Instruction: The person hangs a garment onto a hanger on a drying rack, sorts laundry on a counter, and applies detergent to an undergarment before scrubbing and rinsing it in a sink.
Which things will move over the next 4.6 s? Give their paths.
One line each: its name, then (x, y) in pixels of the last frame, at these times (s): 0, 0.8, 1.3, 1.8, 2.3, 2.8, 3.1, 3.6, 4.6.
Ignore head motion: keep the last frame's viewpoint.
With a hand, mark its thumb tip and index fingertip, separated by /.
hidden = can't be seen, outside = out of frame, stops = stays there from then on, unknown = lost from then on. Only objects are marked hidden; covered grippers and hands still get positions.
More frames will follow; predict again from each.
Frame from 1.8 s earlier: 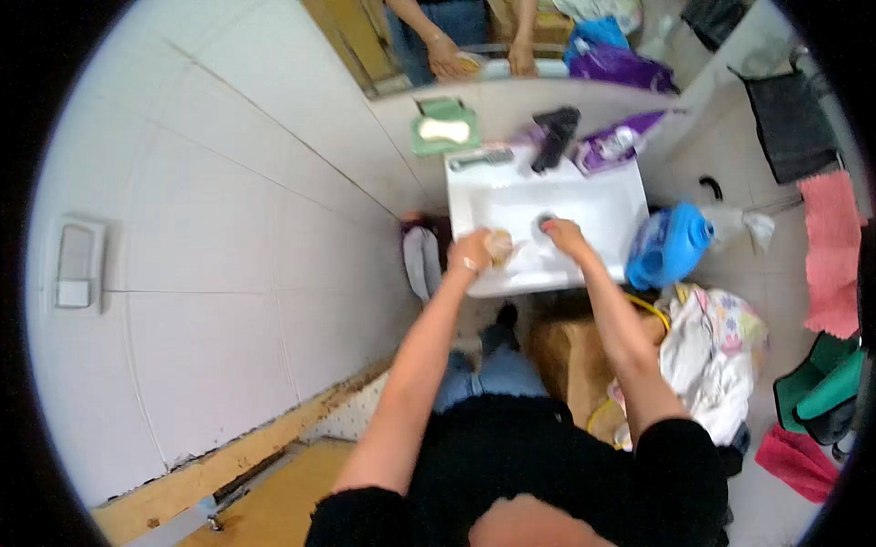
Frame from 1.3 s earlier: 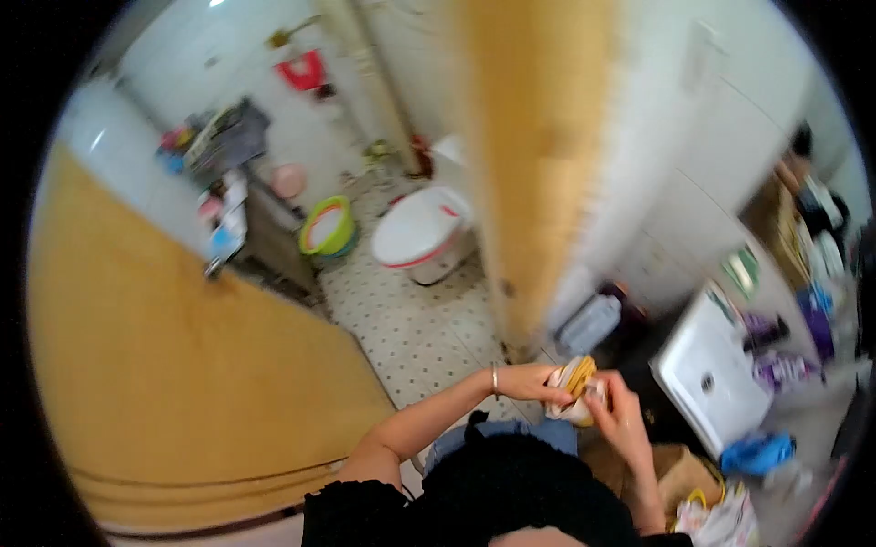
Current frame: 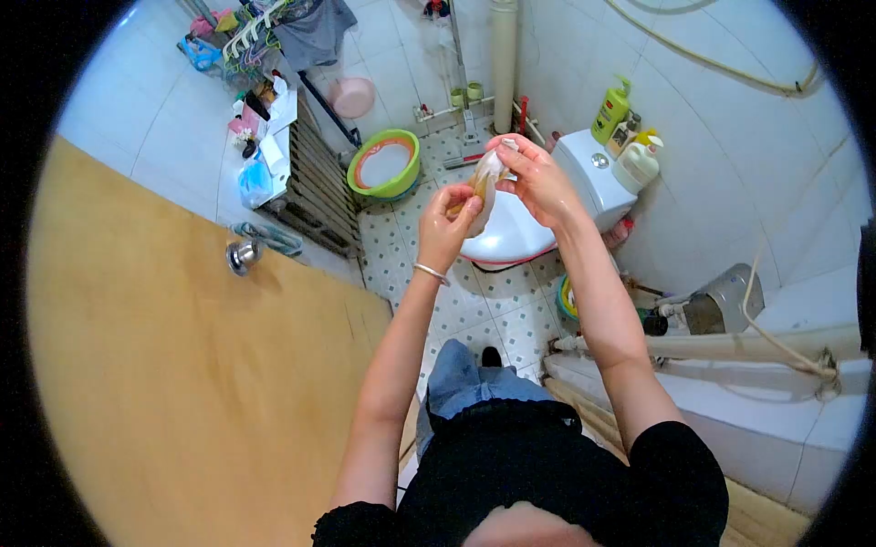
yellow underwear with white trim: (483, 189) (343, 95) (338, 85) (339, 33) (351, 3) (337, 14) (334, 8) outside (326, 1)
left hand: (469, 196)/(466, 190) (302, 79)/(307, 79) (345, 114)/(350, 117) (290, 54)/(300, 41) (327, 22)/(326, 20) (302, 34)/(302, 30) (285, 18)/(283, 21) (287, 16)/(284, 18) (272, 24)/(272, 18)
right hand: (502, 147)/(492, 148) (358, 89)/(359, 98) (318, 38)/(304, 50) (375, 11)/(369, 18) outside outside outside outside outside

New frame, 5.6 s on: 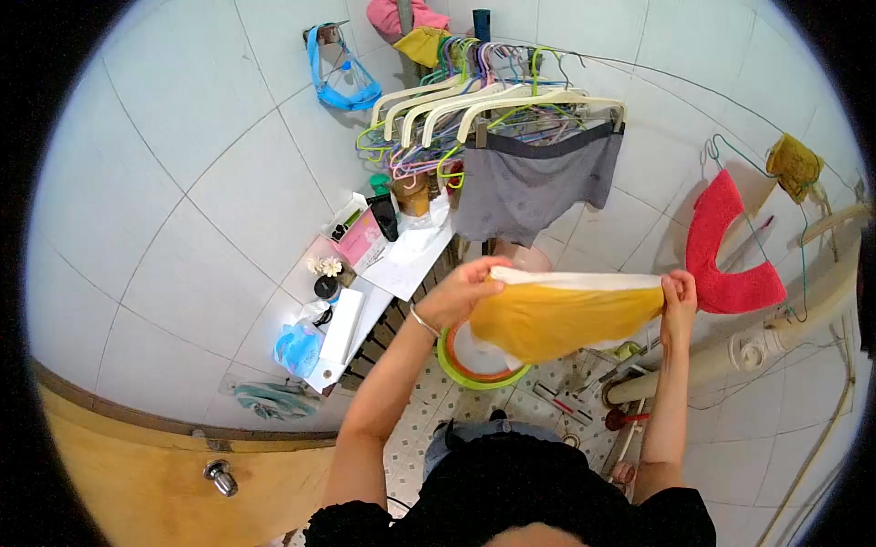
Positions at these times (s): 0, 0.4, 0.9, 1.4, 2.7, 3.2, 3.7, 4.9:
yellow underwear with white trim: (564, 315) (552, 323) (501, 338) (497, 329) (492, 271) (496, 228) (488, 276) (507, 306)
white clip hanger: (458, 98) (458, 98) (458, 98) (458, 98) (450, 76) (411, 43) outside (587, 301)
left hand: (504, 283)/(513, 264) (516, 292)/(524, 283) (509, 307)/(510, 300) (526, 304)/(529, 307) (493, 194)/(469, 167) (497, 193)/(475, 169) (480, 189)/(457, 169) (534, 253)/(539, 231)
right hand: (667, 279)/(672, 276) (620, 310)/(623, 301) (511, 315)/(515, 309) (453, 116)/(445, 102) (406, 87)/(409, 89) (312, 45)/(319, 52) unknown

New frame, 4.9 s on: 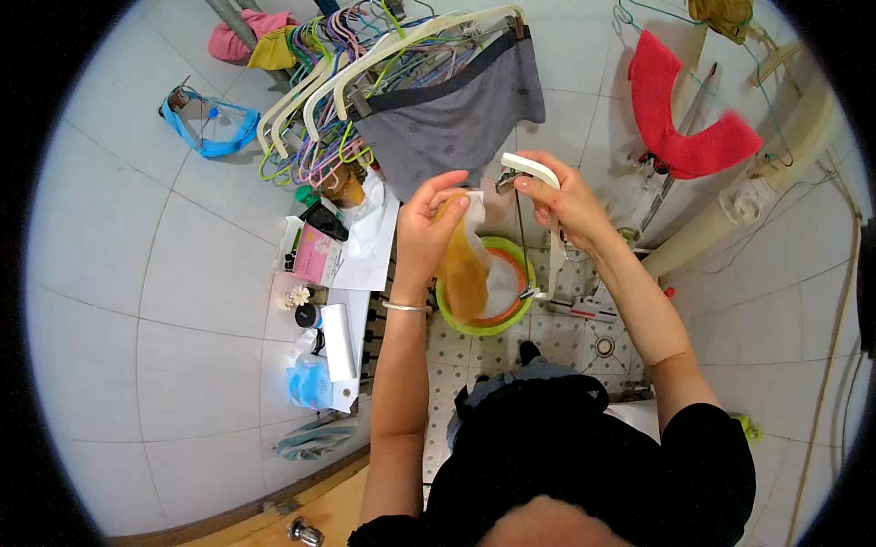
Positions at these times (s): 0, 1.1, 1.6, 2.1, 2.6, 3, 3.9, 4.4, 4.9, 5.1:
yellow underwear with white trim: (464, 267) (483, 247) (493, 273) (481, 286) (459, 271) (459, 276) (519, 290) (499, 295) (518, 285) (529, 275)
white clip hanger: (552, 219) (515, 217) (522, 231) (502, 248) (484, 234) (468, 220) (474, 250) (490, 259) (480, 256) (474, 255)
left hand: (468, 200)/(464, 175) (475, 196)/(476, 173) (515, 229)/(518, 212) (430, 214)/(442, 206) (368, 231)/(384, 223) (356, 250)/(368, 239) (450, 274)/(414, 255) (500, 267)/(496, 237) (488, 249)/(481, 236) (481, 237)/(477, 232)
right hand: (519, 182)/(514, 162) (499, 211)/(503, 192) (530, 243)/(506, 202) (510, 284)/(499, 283) (523, 268)/(520, 269) (541, 251)/(534, 254) (507, 244)/(507, 233) (501, 252)/(498, 236) (520, 243)/(514, 224) (520, 231)/(519, 221)

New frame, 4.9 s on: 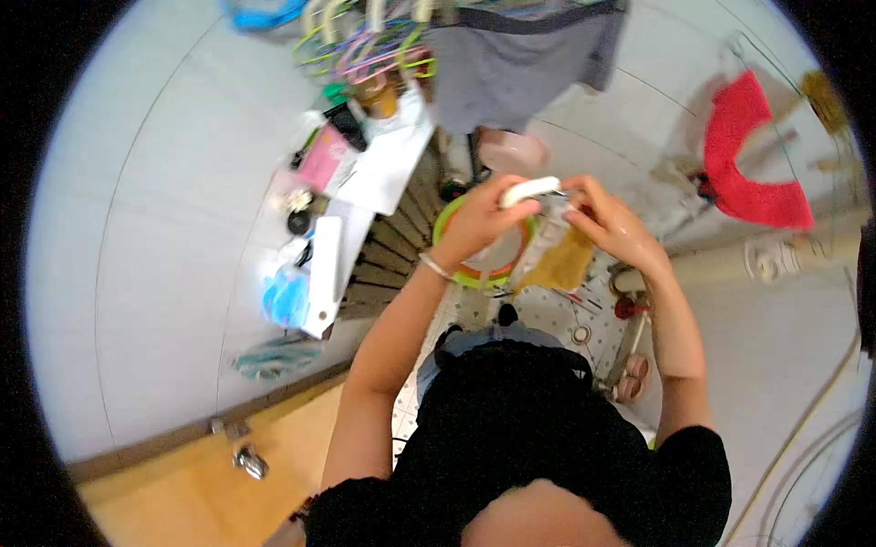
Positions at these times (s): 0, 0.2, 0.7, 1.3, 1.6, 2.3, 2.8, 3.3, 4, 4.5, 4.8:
yellow underwear with white trim: (554, 257) (559, 252) (547, 240) (551, 250) (585, 236) (604, 110) (576, 87) (581, 85) (561, 89) (589, 108) (587, 108)
white clip hanger: (520, 212) (515, 208) (522, 205) (599, 206) (589, 160) outside outside outside outside outside outside
left hand: (535, 207)/(529, 191) (530, 193)/(526, 186) (538, 190)/(533, 184) (612, 198)/(604, 171) (658, 159)/(663, 115) (646, 1)/(630, 21) (646, 9)/(635, 24) outside outside outside outside
right hand: (572, 214)/(570, 192) (576, 202)/(577, 191) (575, 183)/(575, 183) (599, 225)/(605, 192) (684, 189)/(675, 189) (723, 33)/(739, 19) unknown

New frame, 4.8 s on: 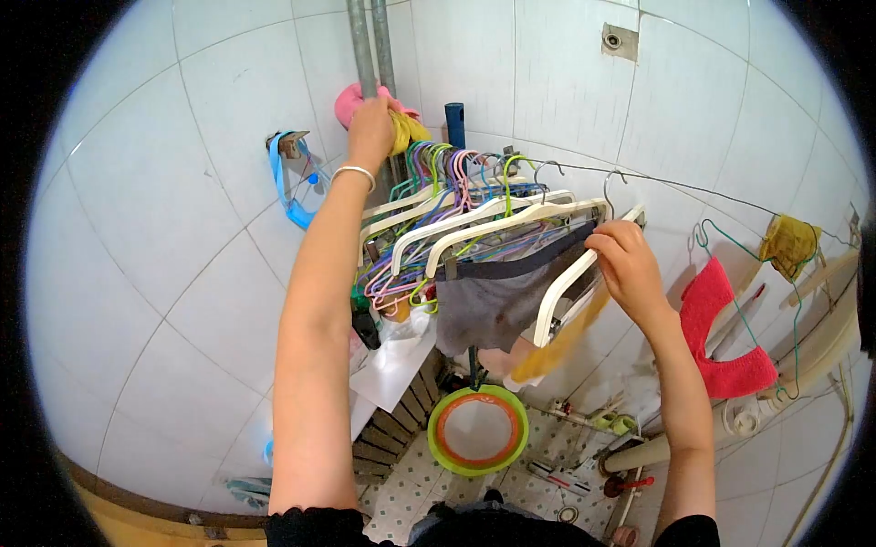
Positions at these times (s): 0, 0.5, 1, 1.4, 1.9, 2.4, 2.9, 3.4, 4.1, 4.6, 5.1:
yellow underwear with white trim: (561, 339) (563, 340) (552, 362) (594, 351) (575, 343) (563, 333) (563, 333) hidden hidden hidden hidden
white clip hanger: (586, 260) (585, 259) (626, 263) (633, 262) (617, 270) (607, 262) hidden hidden hidden hidden hidden
small yellow cloth with gray end: (405, 131) (431, 85) (626, 192) (663, 192) (656, 202) (588, 182) stops
left hand: (392, 111)/(397, 109) (394, 70)/(400, 69) (613, 172)/(620, 157) (658, 191)/(658, 148) (636, 189)/(651, 153) (495, 346)/(497, 330) outside outside outside unknown
right hand: (601, 256)/(596, 243) (602, 255)/(599, 242) (636, 262)/(632, 245) (649, 261)/(645, 246) (635, 263)/(629, 249) (654, 285)/(655, 259) (483, 489)/(481, 485) outside outside unknown

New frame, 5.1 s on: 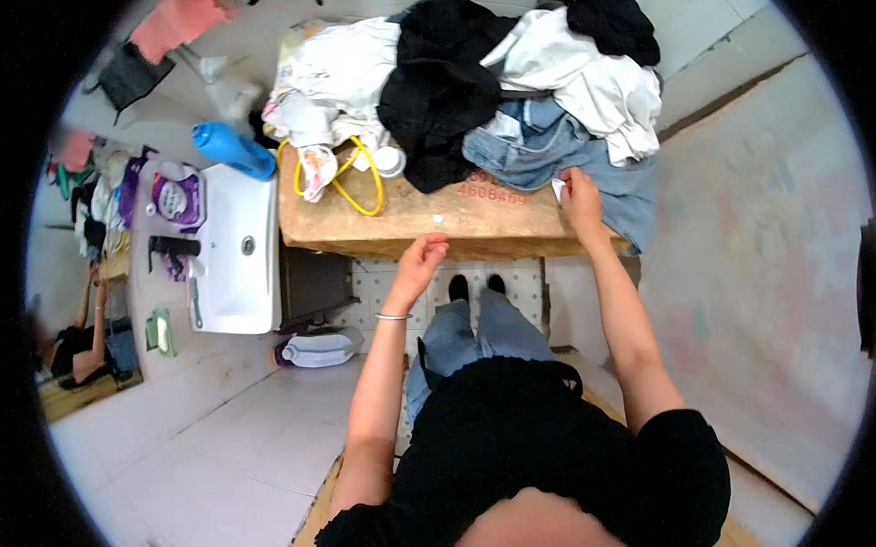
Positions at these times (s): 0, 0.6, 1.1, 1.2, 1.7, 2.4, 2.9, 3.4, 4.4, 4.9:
crumpled white tissue: (560, 189) (507, 220) (426, 247) (421, 267) (399, 394) (367, 486) (336, 489) hidden hidden hidden
bundle of black, white and olive clothes: (589, 66) (589, 66) (589, 66) (589, 66) (589, 66) (589, 66) (589, 66) (589, 66) (588, 57) (655, 119)
left hand: (442, 248)/(444, 238) (475, 229)/(479, 212) (414, 254)/(407, 244) (411, 264)/(405, 253) (397, 395)/(393, 400) (369, 490)/(371, 493) (338, 492)/(346, 492) (401, 443)/(403, 432) (483, 160)/(482, 145) (534, 48)/(531, 33)
right hand: (563, 187)/(571, 177) (512, 211)/(501, 206) (428, 241)/(421, 236) (422, 258)/(417, 254) (433, 305)/(421, 304) (349, 521)/(304, 525) outside/(302, 541) (345, 546)/(317, 536) (591, 61)/(597, 24) (713, 152)/(708, 143)

